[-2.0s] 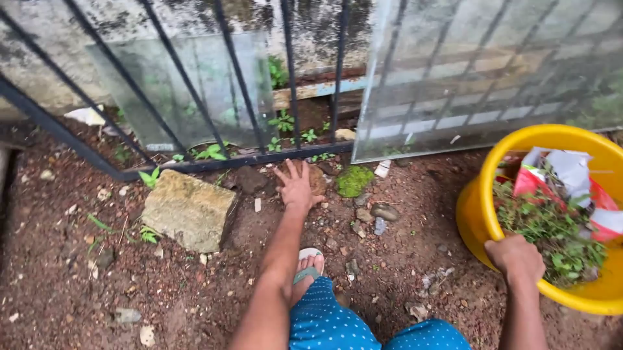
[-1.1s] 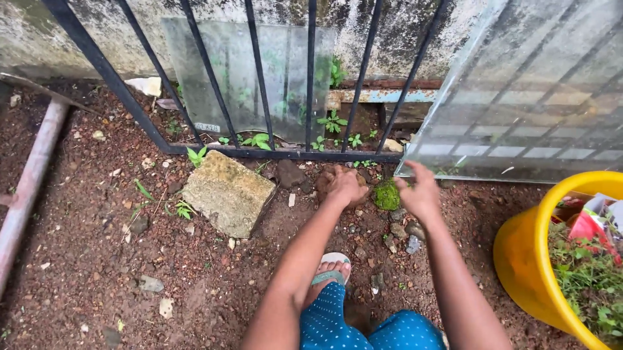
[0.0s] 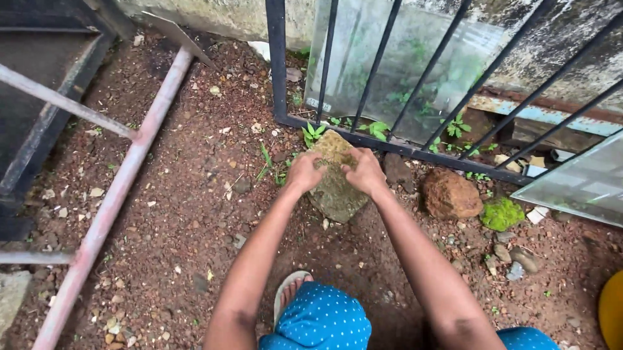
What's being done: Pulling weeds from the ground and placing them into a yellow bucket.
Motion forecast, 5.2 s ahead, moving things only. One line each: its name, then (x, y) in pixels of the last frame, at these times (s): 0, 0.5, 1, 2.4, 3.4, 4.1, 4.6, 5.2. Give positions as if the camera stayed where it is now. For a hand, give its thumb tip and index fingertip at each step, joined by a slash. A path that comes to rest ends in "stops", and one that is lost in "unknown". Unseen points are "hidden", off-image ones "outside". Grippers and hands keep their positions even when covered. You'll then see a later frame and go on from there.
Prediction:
flat yellowish stone slab: (336, 178) (340, 180) (344, 180) (144, 191) (155, 181) stops
bunch of broad-leaved green weeds: (312, 133) (312, 133) (312, 133) (312, 133) (312, 133) (312, 133) (312, 133) (329, 141)
small bunch of weed sprigs: (282, 177) (282, 177) (282, 177) (282, 177) (282, 177) (282, 172) (320, 189) (340, 157)
left hand: (326, 169)/(323, 158) (323, 166)/(306, 150) (319, 157)/(311, 151) (109, 216)/(106, 233) (242, 176)/(244, 170) (247, 181)/(256, 178) (277, 157)/(271, 153) (329, 148)/(330, 144)
right hand: (342, 170)/(341, 157) (349, 180)/(375, 170) (345, 186)/(373, 175) (142, 182)/(108, 159) (260, 167)/(253, 163) (282, 178)/(278, 176) (319, 190)/(314, 192) (334, 160)/(333, 158)

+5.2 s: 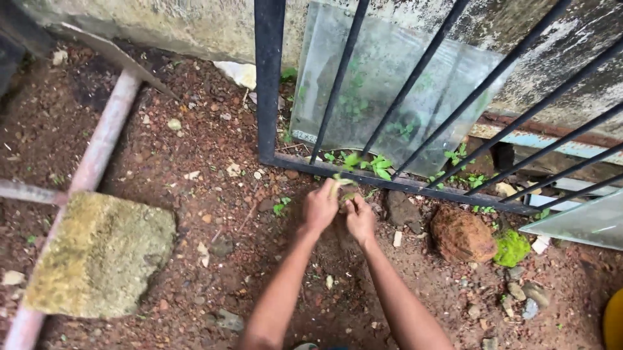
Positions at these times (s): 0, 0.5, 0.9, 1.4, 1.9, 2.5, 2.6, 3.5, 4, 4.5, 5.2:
bunch of broad-leaved green weeds: (339, 183) (326, 165) (338, 162) (346, 150) (353, 139) (361, 144) (362, 124) (329, 193) (294, 176) (314, 185) (323, 140)
small bunch of weed sprigs: (349, 196) (362, 196) (375, 212) (393, 171) (397, 159) (404, 143) (399, 160) (376, 223) (361, 210) stops
left hand: (338, 189)/(339, 184) (321, 183)/(321, 183) (323, 179)/(325, 168) (336, 153)/(339, 151) (346, 146)/(348, 142) (363, 152)/(362, 149) (366, 140)/(363, 135) (328, 207)/(321, 198) (287, 211)/(284, 204) (297, 204)/(299, 192) (300, 149)/(302, 146)
right hand: (344, 202)/(342, 199) (358, 204)/(355, 205) (365, 211)/(363, 213) (379, 171)/(376, 168) (364, 161)/(363, 159) (378, 151)/(376, 150) (384, 163)/(379, 154) (380, 228)/(376, 208) (348, 208)/(340, 204) (352, 219)/(345, 211) (353, 217)/(347, 210)

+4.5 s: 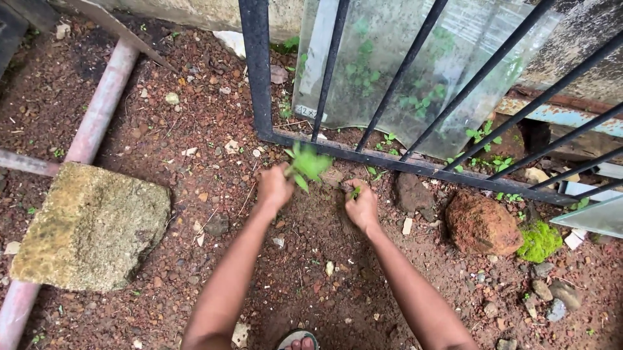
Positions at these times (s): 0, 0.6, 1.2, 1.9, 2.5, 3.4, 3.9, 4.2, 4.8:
bunch of broad-leaved green weeds: (306, 163) (320, 115) (300, 106) (295, 64) (288, 45) (226, 49) (287, 51) (306, 55) (296, 43)
small bunch of weed sprigs: (354, 192) (354, 196) (353, 197) (321, 171) (331, 108) (323, 114) (325, 115) (325, 114) (334, 147)
left hand: (287, 184)/(291, 171) (295, 125)/(299, 123) (290, 119)/(280, 101) (288, 93)/(289, 75) (283, 64)/(285, 68) (273, 58)/(274, 60) (280, 82)/(275, 82) (292, 84)/(285, 77) (300, 78)/(306, 85)
right hand: (347, 201)/(341, 193) (350, 200)/(344, 192) (347, 202)/(341, 192) (314, 156)/(306, 154) (317, 103)/(314, 103) (316, 114)/(311, 103) (317, 115)/(312, 106) (317, 111)/(314, 106) (330, 135)/(325, 125)

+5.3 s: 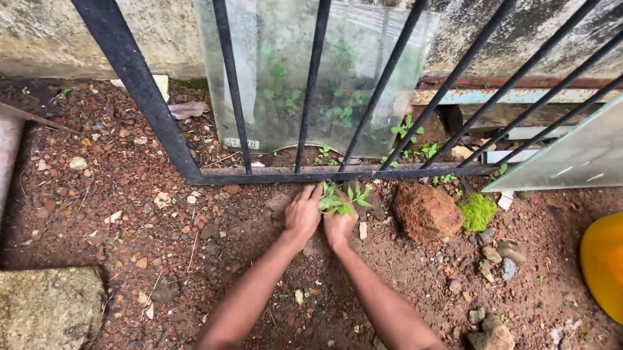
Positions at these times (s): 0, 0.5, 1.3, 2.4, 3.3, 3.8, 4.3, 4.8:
bunch of broad-leaved green weeds: (341, 198) (347, 189) (323, 130) (305, 164) (390, 150) (371, 123) (416, 124) (425, 175)
small bunch of weed sprigs: hidden hidden hidden (381, 136) (420, 126) (444, 121) (442, 146) (448, 126)
left hand: (316, 210)/(323, 190) (319, 204)/(325, 192) (313, 158)/(308, 154) (313, 141)/(312, 132) (374, 165)/(381, 157) (385, 139)/(389, 138) (404, 156)/(398, 150) (400, 155)/(404, 156)
right hand: (326, 205)/(330, 197) (353, 184)/(355, 164) (332, 156)/(334, 157) (369, 144)/(363, 136) (403, 141)/(405, 134) (440, 128)/(437, 107) (436, 155)/(440, 148) (451, 136)/(448, 132)

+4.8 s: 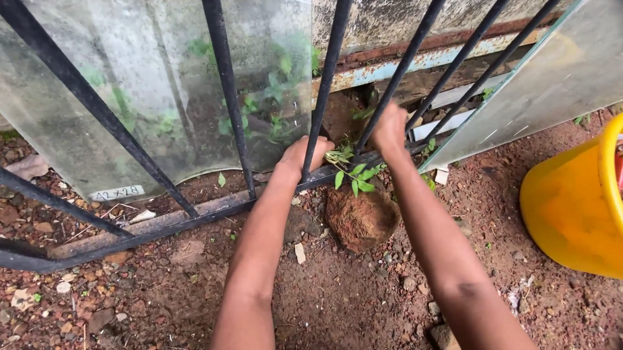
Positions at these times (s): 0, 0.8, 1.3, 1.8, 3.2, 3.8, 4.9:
yellow plastic bucket: (580, 202) (580, 202) (580, 202) (580, 202) (580, 202) (580, 202) outside
bunch of broad-leaved green weeds: (354, 173) (333, 133) (291, 169) (373, 220) (377, 134) outside hidden
small bunch of weed sprigs: (366, 114) hidden hidden (384, 170) (413, 168) (610, 160) hidden
left hand: (323, 157)/(328, 156) (329, 143)/(328, 140) (294, 152)/(296, 144) (356, 194)/(366, 193) (387, 162)/(380, 161) outside outside
right hand: (371, 125)/(367, 119) (366, 131)/(369, 129) (358, 143)/(357, 140) (377, 181)/(381, 179) (403, 173)/(400, 165) (585, 157)/(594, 136) outside

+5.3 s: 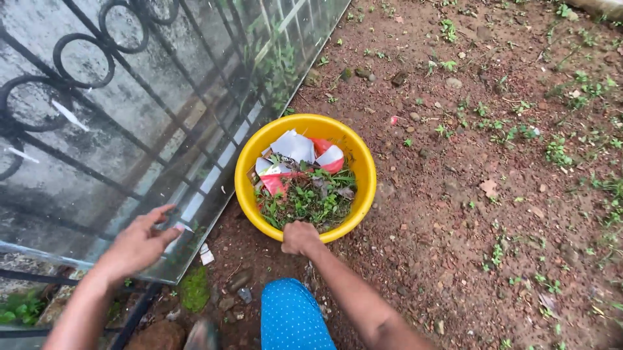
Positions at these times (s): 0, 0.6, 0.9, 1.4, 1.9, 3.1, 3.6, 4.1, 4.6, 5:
yellow plastic bucket: (306, 179) (311, 182) (317, 174) (352, 142) (408, 145) (465, 144) (529, 192) (522, 186) (519, 182) (519, 182)
left hand: (184, 225)/(178, 203) (261, 161)/(246, 147) (260, 138)/(254, 136) (310, 90)/(304, 85) (364, 118)/(369, 109) (391, 117)/(397, 112) (415, 141)/(422, 140) (371, 128)/(374, 127) (350, 152)/(354, 154) (349, 158)/(351, 160)
right hand: (293, 245)/(293, 246) (295, 252)/(301, 242) (304, 233)/(305, 226) (336, 192)/(337, 187) (379, 182)/(380, 179) (426, 185)/(429, 173) (465, 213)/(474, 201) (458, 183)/(473, 167) (361, 176)/(364, 168) (360, 203)/(371, 183)

